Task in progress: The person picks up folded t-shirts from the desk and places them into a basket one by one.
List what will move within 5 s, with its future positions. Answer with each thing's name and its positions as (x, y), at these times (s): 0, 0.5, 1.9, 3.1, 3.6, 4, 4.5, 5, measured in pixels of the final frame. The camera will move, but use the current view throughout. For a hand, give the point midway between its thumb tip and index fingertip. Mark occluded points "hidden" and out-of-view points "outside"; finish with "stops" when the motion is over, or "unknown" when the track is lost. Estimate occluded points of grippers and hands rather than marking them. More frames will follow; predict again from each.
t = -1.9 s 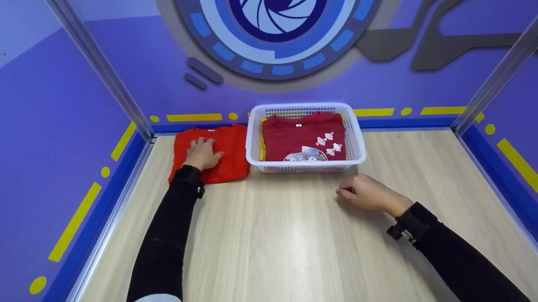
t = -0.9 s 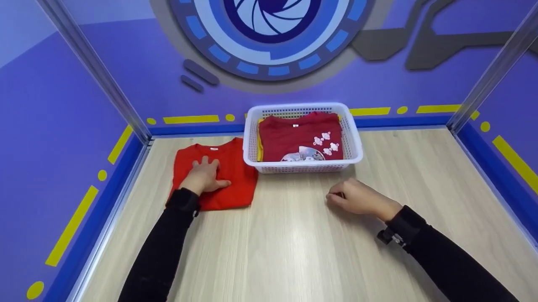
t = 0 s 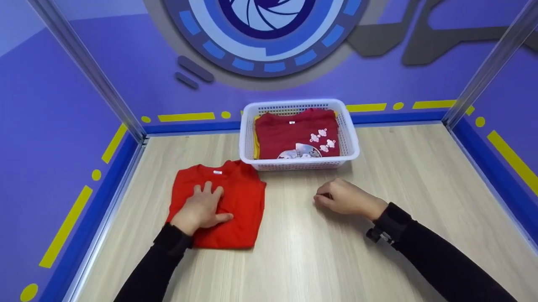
bright red folded t-shirt: (217, 206) (245, 214) (299, 211) (305, 215) stops
left hand: (230, 208) (257, 215) (279, 200) (280, 201) (268, 184) (268, 189) (270, 191) (271, 183)
right hand: (321, 205) (296, 205) (317, 197) (322, 196) (332, 180) (334, 177) (331, 186) (335, 183)

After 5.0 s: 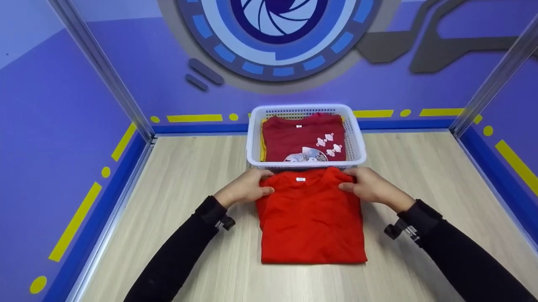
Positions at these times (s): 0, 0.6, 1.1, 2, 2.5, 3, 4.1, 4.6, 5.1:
bright red folded t-shirt: (311, 217) (312, 206) (307, 161) (307, 141) (305, 140) (304, 138) stops
left hand: (277, 186) (277, 177) (271, 149) (271, 118) (273, 121) (273, 124) (281, 129) (285, 130) (297, 160)
right hand: (341, 188) (350, 178) (357, 152) (344, 115) (335, 118) (335, 123) (327, 122) (328, 128) (324, 157)

